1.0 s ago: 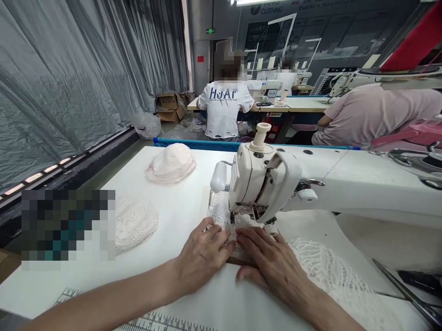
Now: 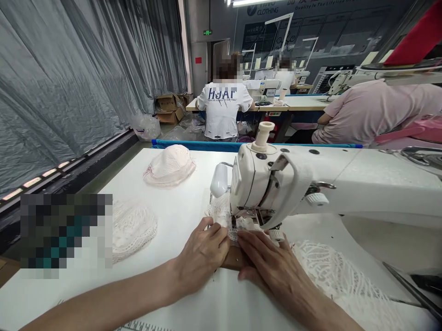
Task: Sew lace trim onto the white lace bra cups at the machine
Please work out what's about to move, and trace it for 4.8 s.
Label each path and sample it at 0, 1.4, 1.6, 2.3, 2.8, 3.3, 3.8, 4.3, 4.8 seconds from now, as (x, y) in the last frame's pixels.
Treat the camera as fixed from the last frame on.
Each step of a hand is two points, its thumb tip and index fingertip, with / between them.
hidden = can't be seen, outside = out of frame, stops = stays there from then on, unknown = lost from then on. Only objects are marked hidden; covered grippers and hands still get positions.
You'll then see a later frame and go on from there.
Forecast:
white lace bra cup: (228, 217) (208, 222) (199, 227) (190, 298) (196, 288) (196, 293) (198, 279) (214, 252) (205, 220)
left hand: (222, 243)/(225, 249) (200, 254)/(208, 261) (193, 267)/(204, 276) (223, 254)/(247, 244) (224, 242)/(225, 234) (227, 240)/(225, 233) (214, 224)/(215, 212) (217, 236)/(226, 236) (215, 219)/(219, 227)
right hand: (239, 271)/(237, 240) (231, 273)/(232, 242) (230, 267)/(227, 246) (249, 289)/(229, 285) (247, 272)/(236, 276) (247, 273)/(235, 275) (246, 269)/(235, 273) (240, 265)/(231, 259) (233, 263)/(231, 244)

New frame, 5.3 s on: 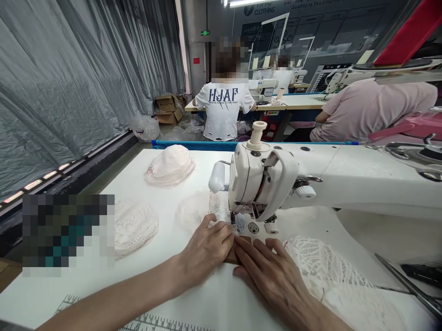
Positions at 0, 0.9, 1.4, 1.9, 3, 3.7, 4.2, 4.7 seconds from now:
white lace bra cup: (203, 209) (202, 203) (191, 205) (188, 264) outside outside outside outside
left hand: (226, 239)/(234, 243) (223, 228)/(232, 228) (192, 223)/(193, 217) (178, 316)/(178, 302) unknown
right hand: (238, 261)/(232, 249) (236, 257)/(233, 242) (244, 246)/(240, 239) (195, 321)/(195, 308) unknown

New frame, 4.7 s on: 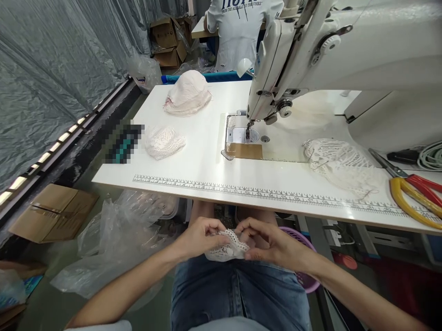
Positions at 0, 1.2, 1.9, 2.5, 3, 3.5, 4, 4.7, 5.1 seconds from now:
white lace bra cup: (228, 246) (232, 240) (230, 239) (234, 236) (233, 240) (231, 239) (229, 241) (231, 238) (232, 244)
right hand: (243, 254)/(237, 237) (244, 240)/(249, 249) (241, 246)/(243, 249) (243, 243)/(248, 249) (232, 241)/(241, 247) (233, 237)/(233, 234) (234, 236)/(239, 243) (242, 236)/(239, 248) (232, 232)/(235, 229)

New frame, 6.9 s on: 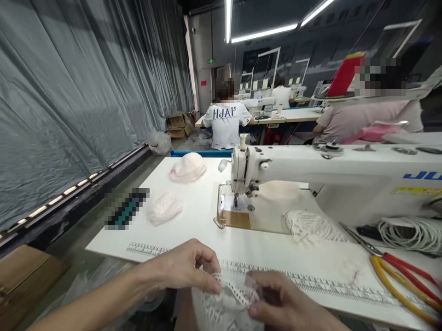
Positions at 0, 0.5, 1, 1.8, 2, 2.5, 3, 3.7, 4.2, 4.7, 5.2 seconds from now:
white lace bra cup: (227, 303) (261, 233) (248, 227) (249, 211) (247, 207) (246, 203) (247, 203) (248, 205) (246, 204) (246, 202) (247, 200)
left hand: (226, 295)/(219, 285) (242, 227)/(243, 229) (228, 220)/(240, 225) (228, 206)/(241, 204) (229, 207)/(239, 205) (231, 207)/(235, 211) (233, 209)/(239, 209) (232, 211)/(239, 210) (233, 211)/(239, 210) (230, 208)/(237, 208) (227, 205)/(237, 204)
right hand: (247, 305)/(255, 308) (254, 231)/(256, 239) (242, 223)/(240, 216) (246, 202)/(244, 205) (245, 211)/(240, 207) (243, 224)/(239, 215) (243, 227)/(239, 220) (248, 230)/(251, 228) (246, 229)/(247, 227) (245, 224)/(245, 217) (248, 209)/(247, 212)

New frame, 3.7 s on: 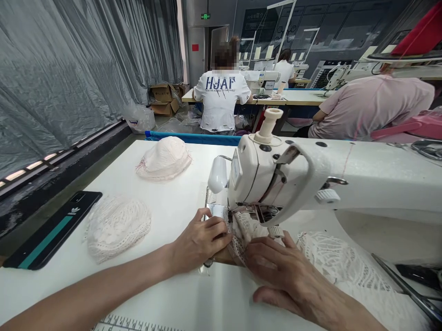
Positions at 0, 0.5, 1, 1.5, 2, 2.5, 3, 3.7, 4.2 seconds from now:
white lace bra cup: (249, 232) (246, 230) (246, 225) (248, 222) outside outside outside outside outside
left hand: (224, 237)/(234, 236) (224, 238)/(234, 236) (221, 232)/(231, 230) (216, 229)/(231, 228) outside unknown
right hand: (253, 293)/(253, 274) (248, 292)/(246, 271) (246, 274)/(243, 251) (250, 239)/(245, 238) unknown

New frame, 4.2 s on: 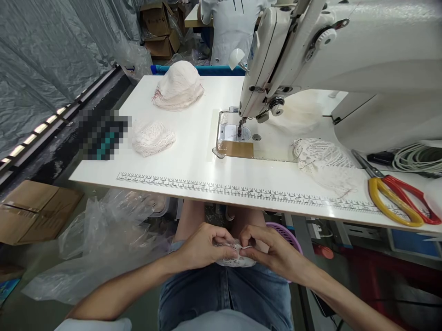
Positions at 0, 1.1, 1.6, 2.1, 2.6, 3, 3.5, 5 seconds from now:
white lace bra cup: (236, 255) (240, 245) (238, 247) (240, 240) (213, 196) (217, 159) (221, 141) (215, 124)
left hand: (240, 255)/(239, 252) (239, 244)/(236, 245) (233, 247)/(226, 243) (237, 236)/(233, 237) (231, 165)/(226, 169) (238, 140)/(232, 141) (229, 116)/(229, 124) (235, 137)/(236, 142)
right hand: (241, 248)/(245, 251) (239, 244)/(240, 241) (248, 259)/(253, 259) (236, 235)/(243, 244) (233, 176)/(247, 190) (259, 141)/(243, 143) (255, 142)/(239, 145) (257, 142)/(240, 145)

